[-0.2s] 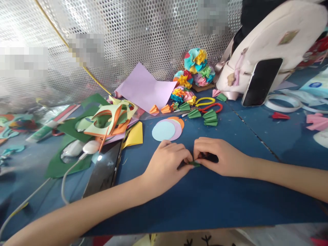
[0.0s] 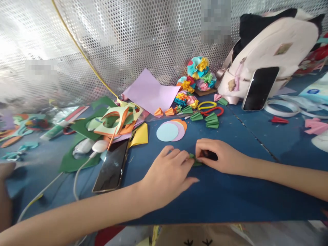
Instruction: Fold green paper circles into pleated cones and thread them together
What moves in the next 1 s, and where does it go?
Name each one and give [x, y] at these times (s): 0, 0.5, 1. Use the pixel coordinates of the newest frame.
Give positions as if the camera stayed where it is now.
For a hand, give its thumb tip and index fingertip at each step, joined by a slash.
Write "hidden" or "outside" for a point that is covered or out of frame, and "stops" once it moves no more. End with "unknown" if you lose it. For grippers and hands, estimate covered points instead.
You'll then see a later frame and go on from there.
left hand: [197, 177]/[192, 164] [202, 199]/[189, 169] [202, 208]/[192, 170]
right hand: [201, 158]/[203, 160] [206, 167]/[196, 157] [210, 184]/[194, 163]

